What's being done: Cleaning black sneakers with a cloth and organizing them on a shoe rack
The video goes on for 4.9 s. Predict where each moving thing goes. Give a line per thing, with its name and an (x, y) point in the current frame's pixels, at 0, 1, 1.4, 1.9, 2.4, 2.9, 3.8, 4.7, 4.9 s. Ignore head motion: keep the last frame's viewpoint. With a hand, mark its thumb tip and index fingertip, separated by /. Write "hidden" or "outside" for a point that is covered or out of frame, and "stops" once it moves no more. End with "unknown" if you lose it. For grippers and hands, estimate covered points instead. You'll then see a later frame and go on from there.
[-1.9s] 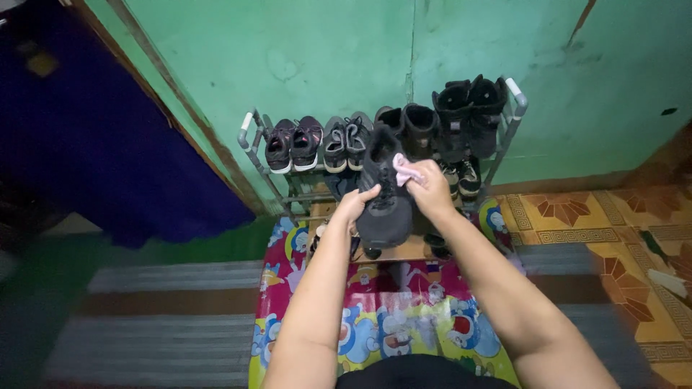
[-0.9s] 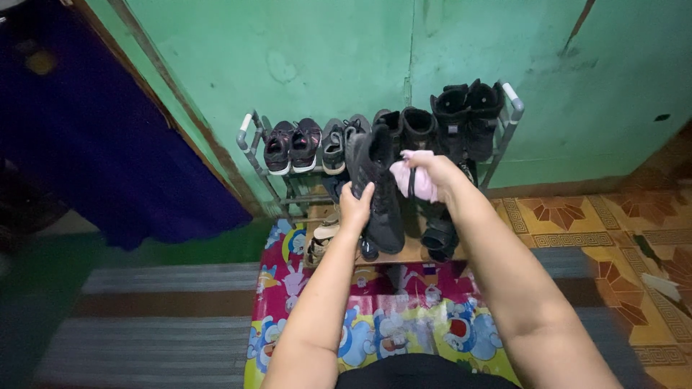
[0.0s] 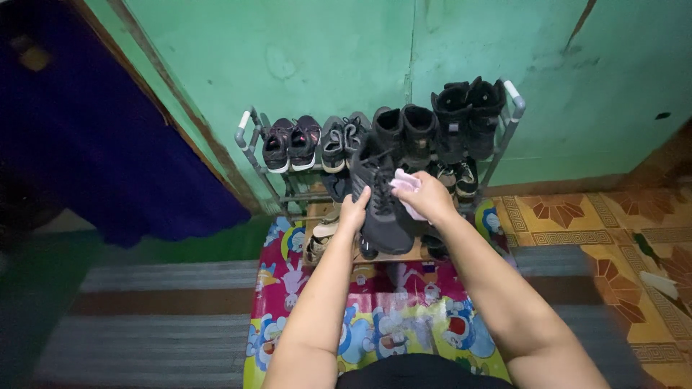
black lace-up sneaker: (381, 194) (350, 171) (360, 175) (386, 174) (399, 179) (399, 182) (407, 184) stops
pink cloth: (408, 190) (391, 191) (416, 168) (451, 149) (452, 141) (452, 143) (463, 148) stops
left hand: (368, 188)/(364, 193) (351, 177)/(341, 181) (364, 180)/(361, 180) (389, 189)/(393, 188) (367, 177)/(370, 160) (361, 191)/(360, 180) (389, 163)/(384, 156) (365, 187)/(365, 185) (363, 191)/(361, 190)
right hand: (395, 192)/(410, 181) (390, 208)/(392, 185) (404, 190)/(419, 153) (438, 168)/(459, 149) (444, 156)/(459, 136) (446, 159)/(459, 139) (452, 162)/(470, 148) stops

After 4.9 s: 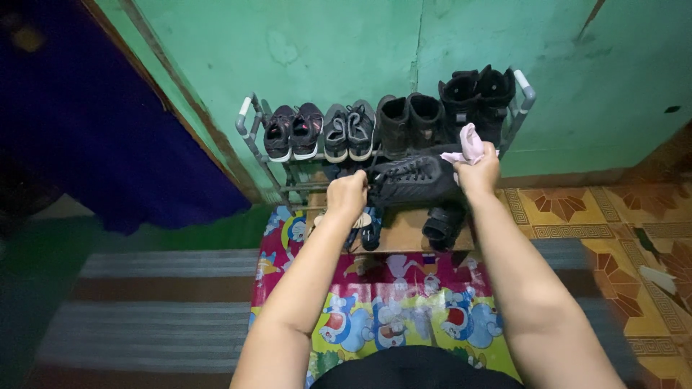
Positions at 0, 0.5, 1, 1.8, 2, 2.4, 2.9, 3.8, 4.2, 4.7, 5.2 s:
black lace-up sneaker: (407, 180) (407, 178) (405, 179) (403, 185) (402, 185) (409, 187) (397, 191) (386, 183) (392, 181) (403, 177) (411, 166)
pink cloth: (468, 146) (468, 144) (465, 144) (459, 145) (460, 146) (458, 145) (425, 166) (425, 161) (440, 148) stops
left hand: (364, 186)/(362, 185) (374, 190)/(370, 181) (364, 184)/(363, 182) (387, 191)/(380, 198) (385, 185)/(384, 192) (385, 182)/(387, 192) (386, 185)/(385, 192) (396, 189)/(393, 187) (394, 185)/(392, 186) (389, 175)/(391, 178) (387, 177)/(390, 185)
right hand: (456, 162)/(472, 148) (456, 161)/(471, 148) (453, 160)/(469, 148) (450, 164)/(464, 148) (451, 164)/(465, 149) (441, 162)/(462, 149) (438, 183)/(442, 150) (432, 167)/(422, 156) (436, 165)/(439, 148) (436, 171)/(438, 141) (441, 163)/(444, 139)

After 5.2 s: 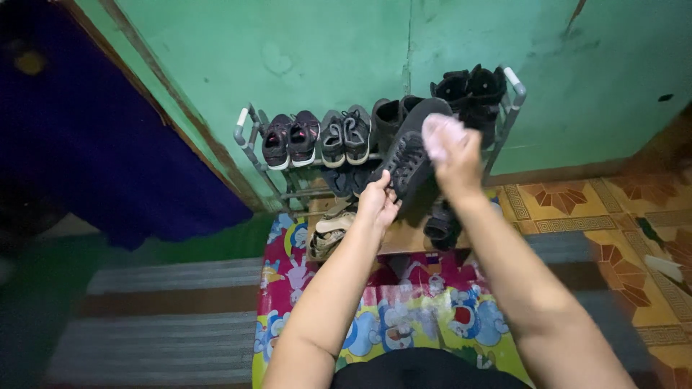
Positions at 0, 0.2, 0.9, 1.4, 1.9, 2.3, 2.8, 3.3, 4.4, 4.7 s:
black lace-up sneaker: (409, 158) (410, 157) (410, 135) (414, 133) (403, 149) (394, 153) (385, 158) (382, 157) (397, 158) (402, 147)
pink cloth: (441, 136) (442, 130) (425, 159) (452, 116) (443, 127) (452, 119) (418, 135) (411, 140) (437, 132) (405, 164)
left hand: (386, 170)/(389, 178) (387, 169)/(397, 170) (383, 159)/(391, 166) (388, 160)/(401, 160) (398, 166)/(399, 169) (398, 166)/(393, 170) (393, 167)/(388, 166) (391, 162)/(382, 170) (384, 158)/(383, 159) (381, 157)/(380, 162)
right hand: (439, 153)/(441, 129) (439, 153)/(440, 125) (422, 186)/(422, 154) (444, 142)/(449, 108) (443, 140)/(440, 117) (452, 134)/(441, 115) (429, 148)/(417, 132) (423, 151)/(412, 138) (445, 148)/(431, 124) (414, 181)/(402, 159)

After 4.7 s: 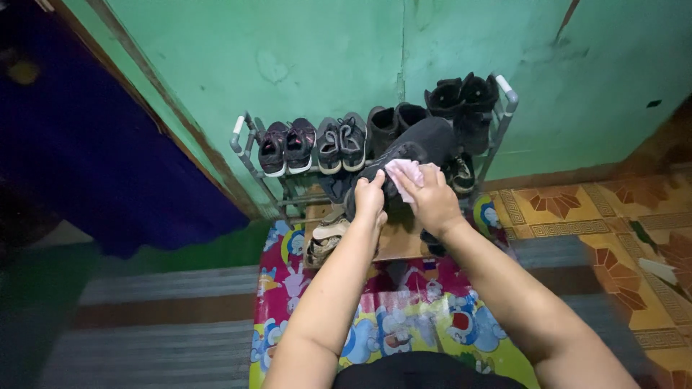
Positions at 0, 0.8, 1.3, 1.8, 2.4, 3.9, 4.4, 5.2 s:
black lace-up sneaker: (400, 160) (405, 165) (408, 157) (409, 151) (417, 148) (400, 169) (385, 169) (391, 171)
pink cloth: (403, 176) (454, 130) (454, 143) (439, 177) (457, 163) (423, 148) (422, 177) (448, 166)
left hand: (380, 169)/(379, 175) (381, 172)/(381, 176) (381, 172)/(382, 180) (382, 169)/(394, 169) (391, 188)/(389, 190) (386, 181)/(393, 182) (389, 176)/(372, 175) (373, 174)/(392, 169)
right hand: (413, 193)/(401, 171) (451, 149)/(448, 120) (449, 148)/(460, 126) (425, 159)/(427, 159) (441, 146)/(441, 137) (422, 158)/(415, 140) (416, 184)/(416, 180) (440, 166)/(428, 154)

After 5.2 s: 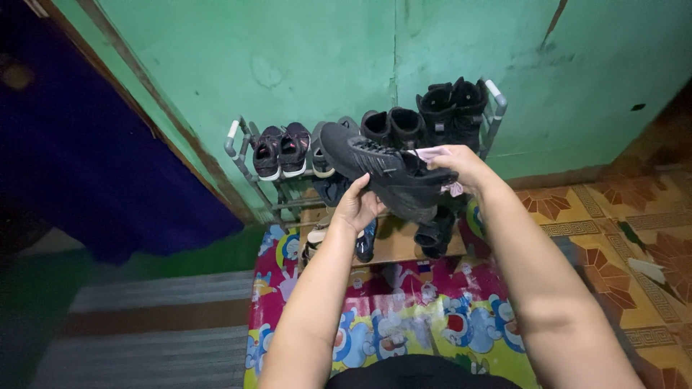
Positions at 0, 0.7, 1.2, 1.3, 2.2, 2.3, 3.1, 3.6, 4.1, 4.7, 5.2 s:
black lace-up sneaker: (384, 171) (368, 162) (364, 163) (363, 165) (393, 182) (399, 182) (380, 171) (391, 175) (400, 193) (413, 225) (417, 229)
pink cloth: (438, 164) (399, 176) (417, 175) (423, 177) (417, 152) (407, 154) (421, 192) (430, 195) (434, 208) (441, 238) (445, 245)
left hand: (366, 173)/(384, 169) (368, 163)/(373, 171) (354, 163)/(368, 170) (354, 165)/(368, 171) (372, 177)/(398, 184) (380, 182)/(406, 192) (363, 171)/(389, 176) (378, 173)/(376, 173) (406, 211)/(383, 199) (416, 241)/(404, 239) (418, 261)/(408, 250)
right hand: (431, 165)/(418, 154) (410, 192)/(395, 169) (421, 191)/(413, 171) (425, 190)/(421, 173) (419, 166)/(412, 147) (413, 170)/(402, 148) (413, 181)/(408, 176) (423, 200)/(420, 199) (430, 214)/(432, 210) (438, 244)/(441, 238) (437, 254)/(442, 247)

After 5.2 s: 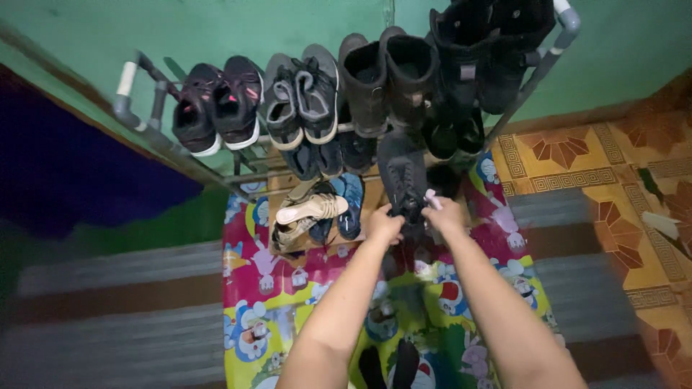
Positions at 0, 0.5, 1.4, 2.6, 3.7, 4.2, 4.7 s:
black lace-up sneaker: (403, 182) (406, 182) (414, 150) (420, 150) stops
pink cloth: (432, 200) (434, 197) (435, 157) (425, 172) (382, 183) (381, 181) (374, 185)
black lace-up sneaker: (358, 150) (358, 150) (358, 150) (358, 150) (369, 144) stops
left hand: (403, 222)/(392, 206) (403, 213)/(394, 199) (402, 149)/(399, 153) (397, 176)/(393, 170) (368, 152)/(355, 150) (369, 156)/(362, 149) (351, 160)/(351, 158)
right hand: (424, 210)/(429, 201) (427, 207)/(433, 196) (435, 152)/(431, 139) (422, 176)/(424, 162) (378, 160)/(392, 173) (388, 160)/(392, 164) (381, 164)/(378, 170)

